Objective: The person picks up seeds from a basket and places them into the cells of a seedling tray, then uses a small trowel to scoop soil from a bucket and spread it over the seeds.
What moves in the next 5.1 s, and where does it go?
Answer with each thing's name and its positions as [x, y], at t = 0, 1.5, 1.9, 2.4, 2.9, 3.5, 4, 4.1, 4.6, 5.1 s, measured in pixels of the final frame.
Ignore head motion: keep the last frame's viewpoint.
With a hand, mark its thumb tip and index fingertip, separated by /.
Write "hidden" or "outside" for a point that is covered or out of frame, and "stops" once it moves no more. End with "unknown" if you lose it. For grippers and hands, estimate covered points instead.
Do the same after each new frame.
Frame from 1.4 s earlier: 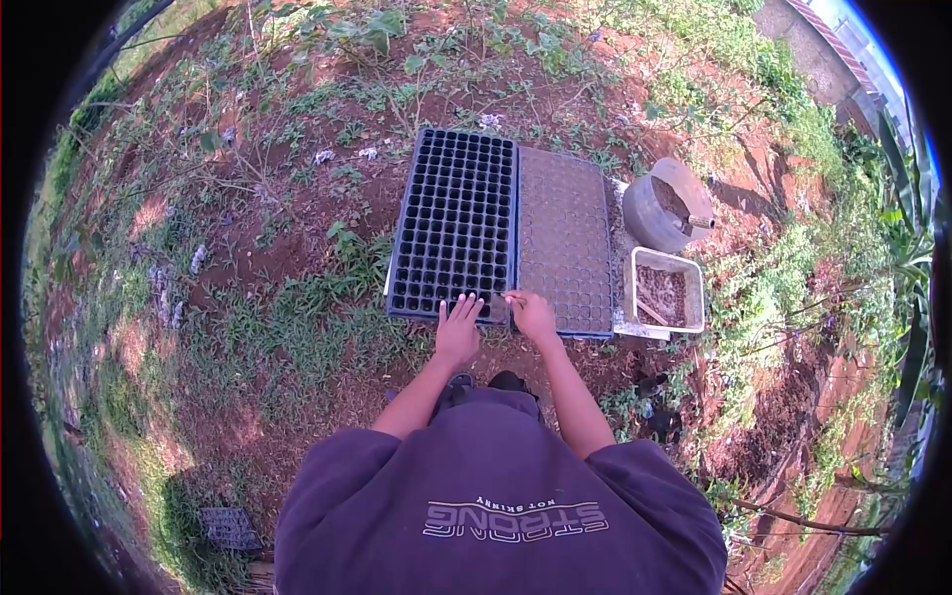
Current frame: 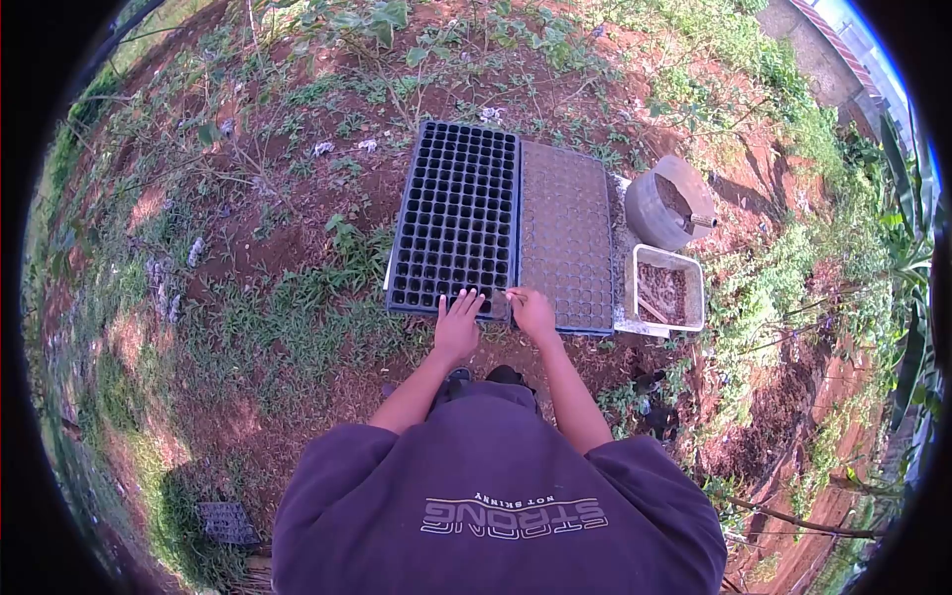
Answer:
thin wooden stick: [507, 292] [508, 294] [511, 293] [522, 302] [537, 300] [558, 289] [587, 280] [573, 283] stops
left hand: [472, 324]/[479, 295] [472, 323]/[480, 295] [474, 319]/[479, 294] [500, 299]/[502, 292] [518, 292]/[518, 287] [542, 285]/[541, 281] [583, 279]/[588, 273] [601, 282]/[606, 276] [644, 293]/[645, 284] [639, 285]/[641, 272]
right hand: [510, 295]/[511, 293] [511, 299]/[510, 294] [519, 297]/[518, 293] [530, 304]/[532, 304] [552, 307]/[554, 301] [578, 295]/[580, 290] [629, 292]/[632, 283] [647, 297]/[649, 288] [674, 302]/[675, 295] [664, 296]/[663, 281]

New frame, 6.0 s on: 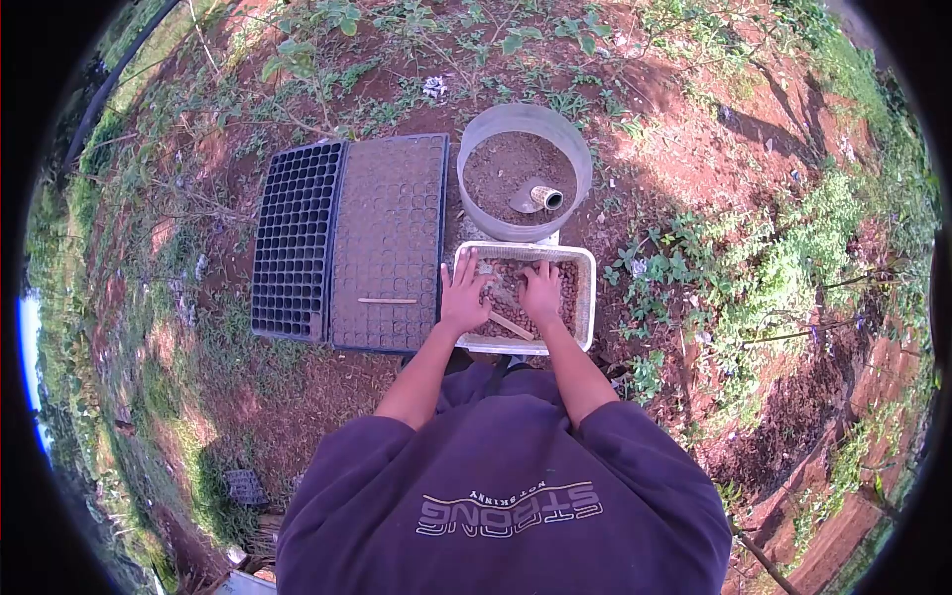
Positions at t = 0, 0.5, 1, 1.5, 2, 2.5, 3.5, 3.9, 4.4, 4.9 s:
small seed: hidden hidden [518, 273] [512, 277] [448, 283] [347, 303] hidden hidden hidden hidden
left hand: [486, 301]/[489, 279] [485, 303]/[489, 278] [484, 302]/[489, 280] [476, 304]/[484, 285] [409, 308]/[412, 294] [318, 323]/[316, 309] [307, 331]/[309, 307] stops
right hand: [523, 286]/[521, 272] [521, 283]/[521, 276] [520, 275]/[519, 272] [515, 285]/[512, 275] [448, 290]/[448, 281] [349, 307]/[349, 299] [322, 320]/[318, 311] [324, 328]/[320, 316] stops

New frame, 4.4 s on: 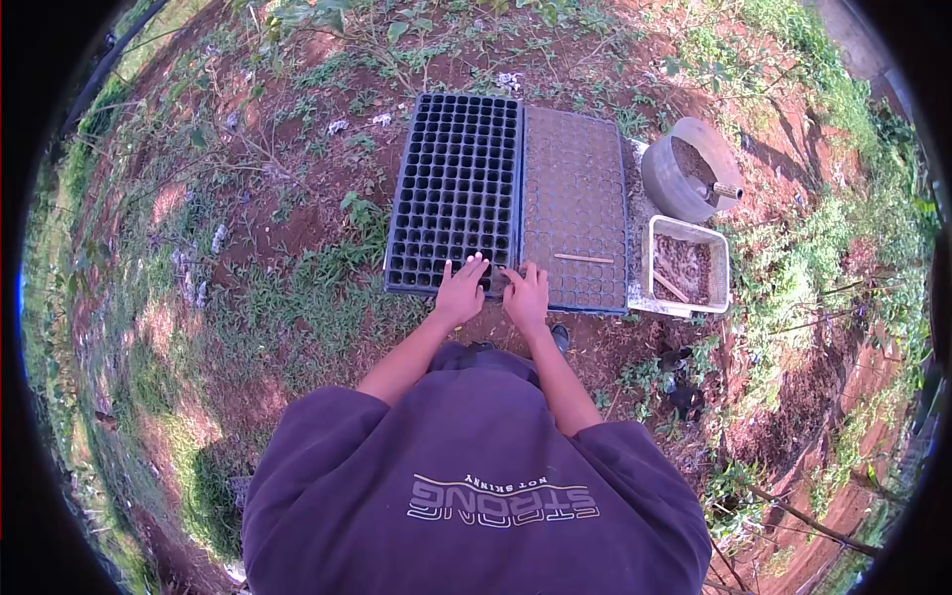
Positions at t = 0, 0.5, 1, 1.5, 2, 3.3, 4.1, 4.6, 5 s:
thin wooden stick: [583, 259] [583, 259] [583, 259] [583, 259] [577, 258] [503, 284] stops
left hand: [478, 289]/[483, 262] [477, 290]/[483, 261] [478, 288]/[484, 261] [523, 274]/[528, 260] [557, 262]/[556, 254] [479, 294]/[478, 268] [472, 299]/[479, 271] [470, 300]/[479, 271] unknown
right hand: [513, 286]/[507, 270] [511, 286]/[504, 269] [520, 277]/[514, 263] [575, 277]/[573, 267] [593, 261]/[591, 255] [511, 290]/[508, 285] [519, 283]/[515, 279] stops

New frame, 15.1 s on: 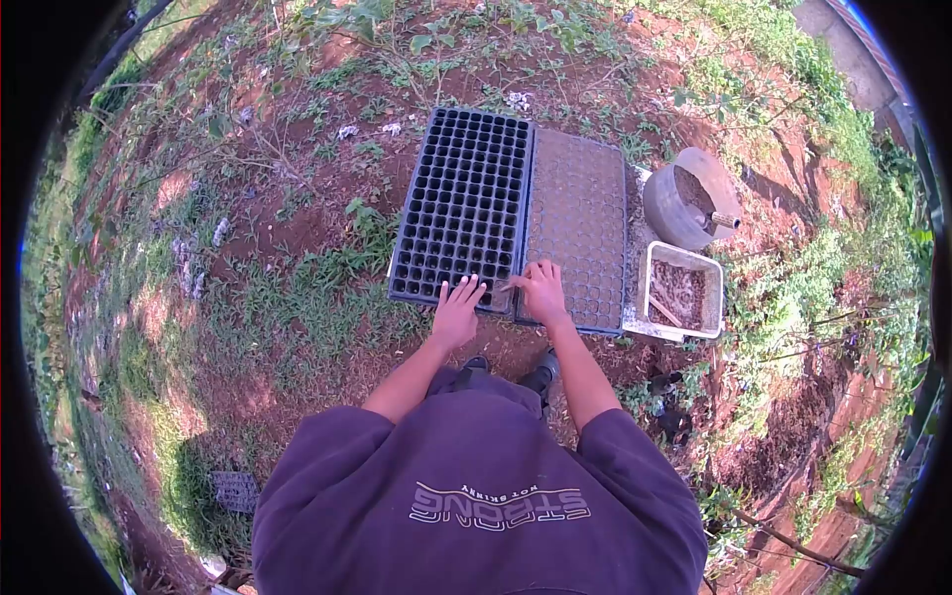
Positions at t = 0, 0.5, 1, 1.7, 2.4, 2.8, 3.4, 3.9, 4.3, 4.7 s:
thin wooden stick: [509, 286] [500, 294] [509, 286] [533, 301] [594, 280] [613, 258] stops
small metal trowel: [718, 220] [718, 220] [718, 220] [718, 220] [718, 220] [718, 220] [718, 220] [710, 213] [731, 187] [699, 203]
left hand: [470, 314]/[482, 285] [472, 314]/[482, 285] [471, 313]/[482, 284] [501, 292]/[504, 281] [533, 286]/[540, 279] [578, 265]/[583, 258] [684, 187]/[680, 165] [678, 184]/[670, 151] stops
right hand: [527, 285]/[516, 280] [511, 296]/[505, 292] [518, 294]/[514, 286] [543, 306]/[538, 298] [587, 291]/[593, 278] [642, 294]/[648, 284] [731, 221]/[735, 214] [713, 223]/[719, 216] [732, 192]/[732, 192] [699, 207]/[705, 207]

